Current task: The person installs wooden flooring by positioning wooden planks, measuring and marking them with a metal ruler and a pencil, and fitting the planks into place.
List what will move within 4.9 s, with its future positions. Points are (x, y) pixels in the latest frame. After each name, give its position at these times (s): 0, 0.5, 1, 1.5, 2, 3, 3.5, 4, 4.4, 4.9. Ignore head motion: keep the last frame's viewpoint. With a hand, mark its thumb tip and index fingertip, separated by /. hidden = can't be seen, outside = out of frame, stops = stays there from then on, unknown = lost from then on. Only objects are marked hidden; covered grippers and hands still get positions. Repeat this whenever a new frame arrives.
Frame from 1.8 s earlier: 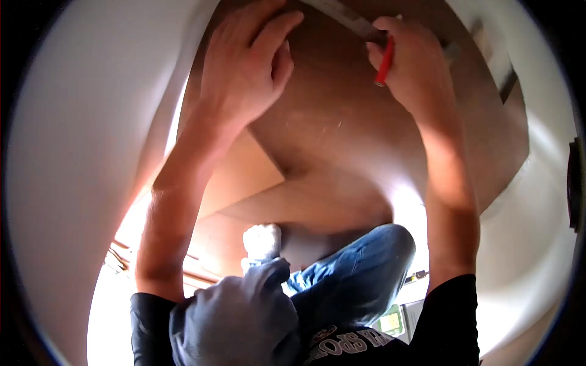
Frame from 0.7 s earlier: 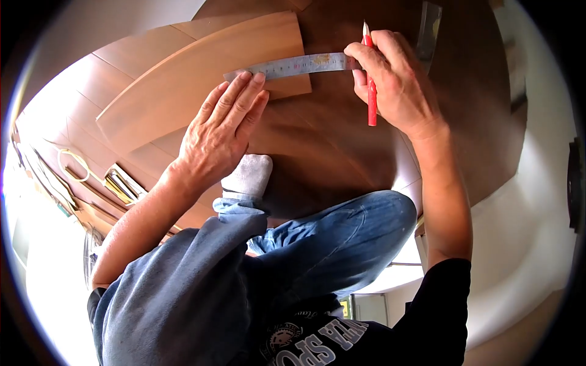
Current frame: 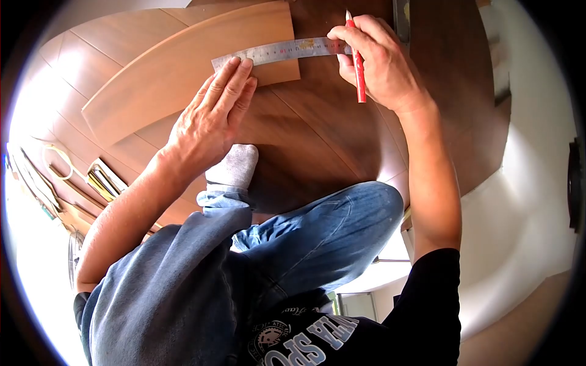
red pencil: (357, 59) (358, 58) (357, 58) (356, 68) (205, 37) (228, 19) (360, 85) (330, 175) (318, 151) (369, 162)
metal try square ruler: (309, 47) (307, 47) (305, 47) (295, 51) (342, 49) (261, 55) (320, 74) (334, 137) (288, 122) (245, 100)
short wooden plank: (183, 66) (183, 66) (183, 66) (183, 66) (183, 66) (183, 66) (170, 76) (192, 157) (139, 287) (139, 287)
left hand: (234, 106)/(249, 77) (228, 103)/(252, 77) (223, 106)/(251, 78) (220, 115)/(247, 80) (233, 117)/(246, 80) (234, 117)/(247, 81) (156, 112)/(140, 64) (200, 140)/(203, 96) (245, 183)/(255, 165) (229, 166)/(232, 156)
right hand: (349, 54)/(336, 35) (345, 54)/(336, 38) (346, 55)/(334, 38) (317, 44)/(295, 21) (188, 59)/(204, 52) (194, 38)/(204, 36) (356, 91)/(347, 70) (318, 164)/(338, 137) (300, 144)/(318, 115) (354, 154)/(372, 135)

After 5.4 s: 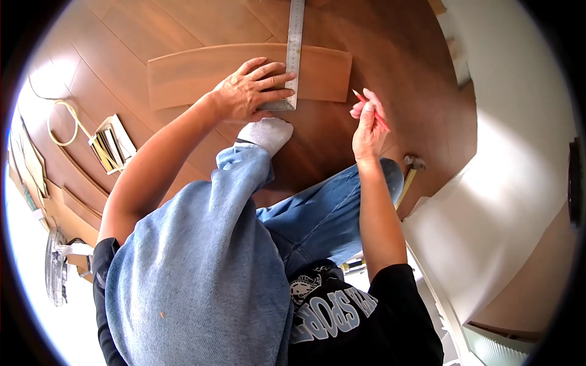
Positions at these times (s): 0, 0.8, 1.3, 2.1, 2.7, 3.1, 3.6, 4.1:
red pencil: (372, 111) (334, 86) (308, 85) (416, 173) (379, 128) (282, 118) (281, 109) (346, 129)
metal try square ruler: (293, 59) (293, 59) (291, 58) (298, 58) (215, 106) stops
left hand: (266, 115)/(292, 93) (264, 117)/(293, 92) (264, 117)/(292, 92) (263, 113)/(283, 94) (166, 180)/(162, 166) (204, 263)/(198, 255) (185, 257)/(184, 253) (128, 246)/(124, 255)
right hand: (366, 103)/(363, 92) (329, 86)/(328, 78) (311, 95)/(308, 78) (401, 177)/(407, 163) (361, 150)/(364, 126) (278, 143)/(269, 118) (287, 132)/(276, 123) (329, 153)/(327, 133)

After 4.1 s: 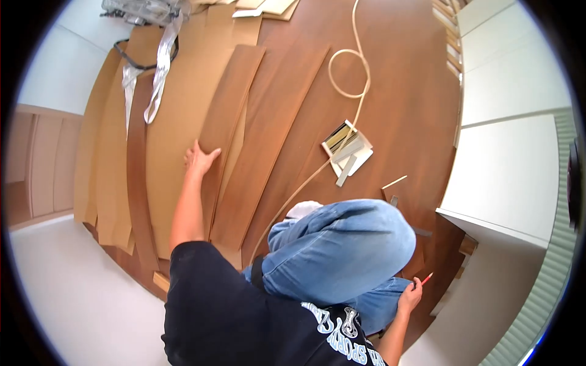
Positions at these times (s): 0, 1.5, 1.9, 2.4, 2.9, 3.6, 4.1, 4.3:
red pencil: (424, 281) (419, 272) (425, 275) (410, 323) (344, 336) (344, 335) outside outside
long wooden plank: (268, 137) (270, 140) (274, 136) (391, 212) (445, 287) (437, 320) (425, 328) (417, 330)
left hand: (218, 151)/(193, 140) (285, 146)/(260, 121) (259, 176)/(256, 148) (339, 196)/(364, 182) (433, 281)/(456, 273) (426, 326)/(439, 323) (423, 317)/(431, 322) (422, 313)/(430, 320)
right hand: (410, 283)/(414, 277) (408, 274)/(411, 269) (413, 272)/(418, 270) (404, 318)/(411, 317) (337, 329)/(347, 332) (337, 329)/(346, 332) (294, 362)/outside outside

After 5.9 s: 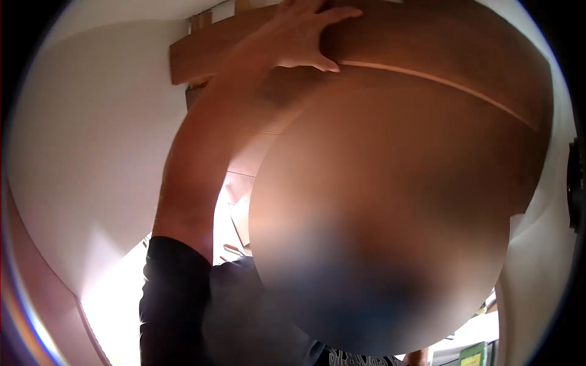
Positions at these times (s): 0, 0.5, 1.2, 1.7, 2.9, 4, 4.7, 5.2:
red pencil: (452, 290) (448, 280) (438, 272) (421, 273) (438, 10) (437, 14) stops
long wooden plank: (375, 41) (325, 24) (299, 30) (326, 19) (375, 13) (369, 11) (370, 12) (370, 16)
left hand: (330, 68)/(353, 11) (317, 55)/(338, 9) (313, 61)/(337, 19) (318, 58)/(338, 12) (318, 64)/(337, 15) stops
right hand: (430, 298)/(439, 286) (429, 291)/(436, 278) (423, 279)/(429, 265) (419, 280)/(426, 266) (414, 5)/(416, 1) (408, 9)/(411, 2) (412, 2)/outside (412, 11)/(413, 6)

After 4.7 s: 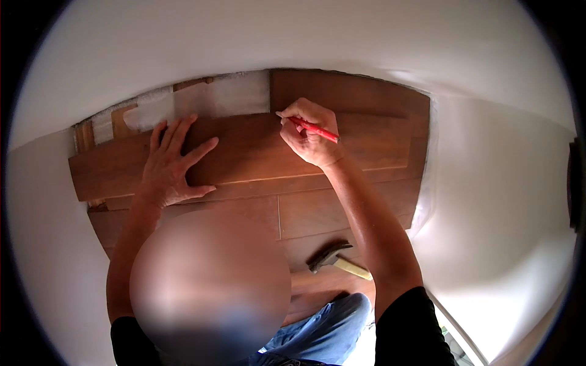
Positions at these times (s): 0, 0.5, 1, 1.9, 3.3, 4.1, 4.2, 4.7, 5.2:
red pencil: (309, 127) (310, 129) (341, 173) (362, 285) (366, 282) (374, 278) (377, 275) stops
metal try square ruler: hidden hidden hidden hidden (163, 305) (206, 244) (252, 246) (288, 222) (296, 219)
long wooden plank: (247, 148) (247, 147) (255, 143) (282, 196) (270, 217) stops
left hand: (205, 187)/(216, 140) (204, 188)/(215, 140) (205, 183)/(217, 140) (231, 242)/(245, 217) (206, 316)/(197, 309) (237, 299)/(224, 286) (271, 294)/(256, 276) (270, 270)/(279, 259) (277, 263)/(289, 249)
right hand: (287, 116)/(288, 118) (286, 123)/(288, 122) (320, 147)/(318, 141) (354, 279)/(361, 271) (364, 276)/(366, 270) (373, 272)/(375, 266) (376, 269)/(378, 263) (370, 267)/(373, 259) (373, 265)/(376, 258)

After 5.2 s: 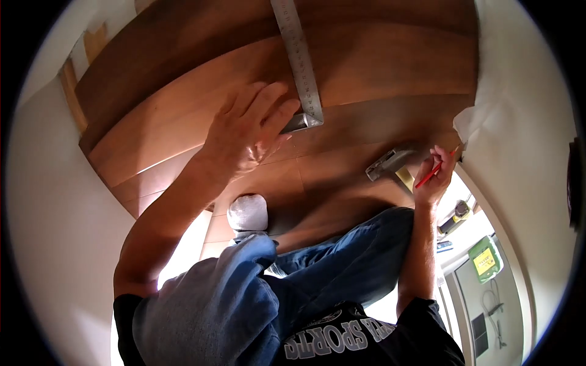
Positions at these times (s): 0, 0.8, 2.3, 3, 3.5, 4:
red pencil: (435, 169) (334, 76) (367, 145) hidden hidden hidden
metal try square ruler: (301, 66) (295, 46) (329, 133) (369, 230) (379, 219) (385, 223)
long wooden plank: (275, 71) (275, 71) (275, 71) (233, 106) (266, 221) (246, 246)
left hand: (278, 136)/(289, 106) (279, 134)/(306, 89) (294, 212)/(308, 187) (232, 108)/(214, 81) (285, 221)/(229, 192) (213, 309)/(198, 300)
right hand: (431, 157)/(436, 146) (326, 80)/(326, 57) (332, 174)/(355, 133) (419, 203)/(450, 193) (439, 219)/(455, 207) (439, 234)/(461, 222)

